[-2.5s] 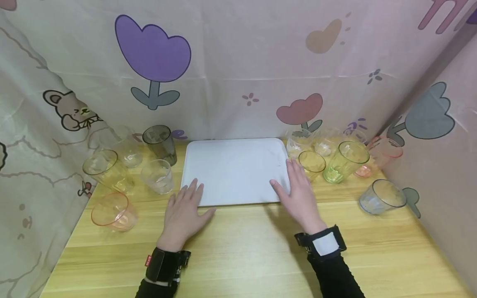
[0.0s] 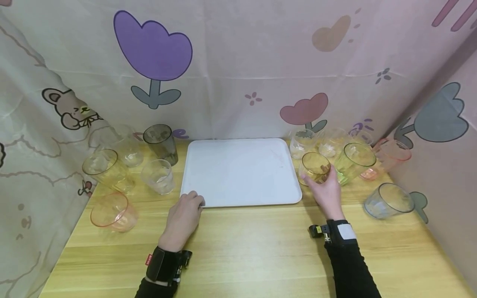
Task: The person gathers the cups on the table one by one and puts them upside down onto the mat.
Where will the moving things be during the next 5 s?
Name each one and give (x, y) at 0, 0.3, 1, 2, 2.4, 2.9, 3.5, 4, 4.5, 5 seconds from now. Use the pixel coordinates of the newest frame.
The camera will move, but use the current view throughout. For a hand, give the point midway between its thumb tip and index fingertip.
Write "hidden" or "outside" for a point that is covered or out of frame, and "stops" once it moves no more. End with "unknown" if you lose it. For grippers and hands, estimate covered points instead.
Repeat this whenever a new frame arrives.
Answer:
short amber cup: (315, 169) (315, 168) (299, 160) (241, 184) (232, 192) (233, 192) (231, 182) (224, 163) (221, 144) (211, 140)
left hand: (205, 211) (205, 211) (208, 204) (227, 195) (231, 198) (232, 200) (231, 187) (222, 165) (220, 143) (216, 133)
right hand: (321, 169) (321, 170) (310, 162) (253, 186) (244, 192) (244, 192) (257, 183) (289, 175) (301, 186) (305, 189)

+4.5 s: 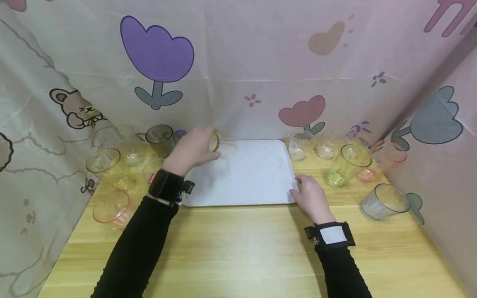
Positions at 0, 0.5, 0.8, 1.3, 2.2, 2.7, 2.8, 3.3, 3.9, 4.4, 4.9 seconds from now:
short amber cup: (221, 144) (211, 140) (208, 142) (206, 143) (204, 145) (203, 145) stops
left hand: (220, 143) (216, 133) (211, 135) (210, 138) (207, 138) (205, 139) (206, 138) (207, 136) (219, 139) (230, 168) (237, 196)
right hand: (299, 186) (303, 189) (303, 189) (303, 190) (303, 190) (303, 190) (303, 190) (301, 188) (301, 182) (310, 169) (334, 161)

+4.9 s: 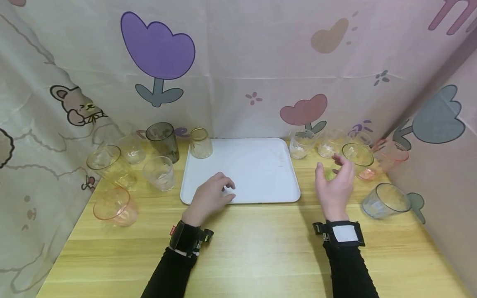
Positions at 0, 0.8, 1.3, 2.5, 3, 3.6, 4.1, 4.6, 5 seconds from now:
tall green cup: (353, 162) (353, 162) (353, 162) (350, 163) (349, 164) (337, 156) (313, 153) (278, 161) (258, 170)
left hand: (237, 194) (234, 202) (232, 206) (231, 206) (232, 206) (232, 206) (236, 199) (240, 182) (245, 182)
right hand: (335, 160) (360, 152) (366, 155) (364, 159) (364, 159) (354, 154) (331, 152) (298, 158) (278, 167)

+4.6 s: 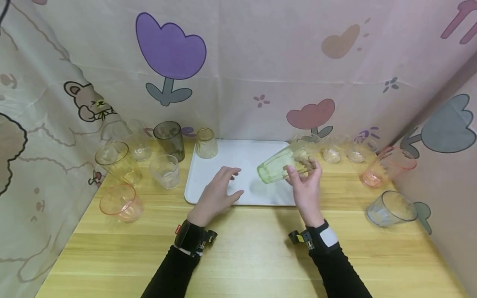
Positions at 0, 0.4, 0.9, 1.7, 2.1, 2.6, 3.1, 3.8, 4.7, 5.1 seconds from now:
tall green cup: (284, 164) (263, 172) (256, 176) (237, 159) (223, 153) (213, 153) (208, 155) (204, 157) stops
left hand: (244, 183) (250, 184) (250, 186) (230, 167) (218, 155) (211, 147) (210, 143) (210, 145) (210, 140) (215, 148)
right hand: (304, 162) (284, 169) (275, 173) (296, 169) (303, 183) (308, 187) (308, 189) (308, 189) (306, 188) (311, 170)

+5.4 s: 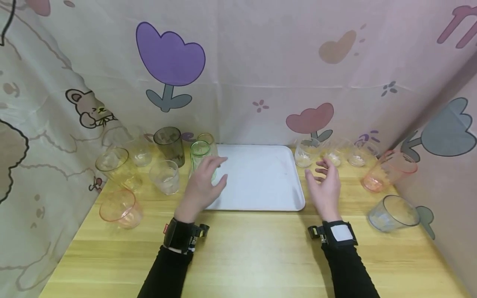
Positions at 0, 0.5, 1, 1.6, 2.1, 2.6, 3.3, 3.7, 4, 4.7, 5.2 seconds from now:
short clear cup: (306, 153) (306, 153) (306, 153) (307, 152) (307, 152) (306, 148) (290, 149) (271, 157) (258, 167) (247, 172) (248, 170)
left hand: (229, 168) (248, 194) (249, 213) (247, 212) (248, 213) (247, 213) (249, 191) (248, 180) stops
right hand: (322, 164) (322, 158) (319, 154) (316, 151) (315, 150) (318, 147) (304, 147) (287, 153) (274, 162) (263, 168) (268, 167)

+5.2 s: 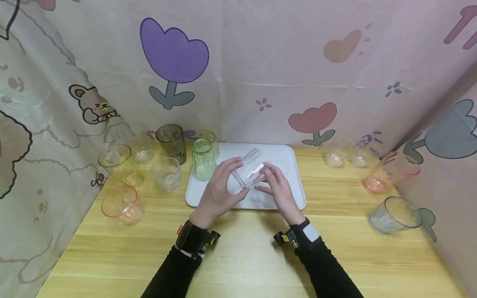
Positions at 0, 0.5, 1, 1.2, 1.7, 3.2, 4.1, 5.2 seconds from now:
short clear cup: (250, 169) (237, 163) (223, 165) (218, 166) (210, 176) (202, 188) stops
left hand: (248, 178) (236, 170) (223, 168) (218, 168) (211, 173) (205, 181) (206, 176) (247, 199)
right hand: (270, 166) (293, 161) (303, 175) (306, 183) (307, 188) (307, 188) (305, 182) (383, 174)

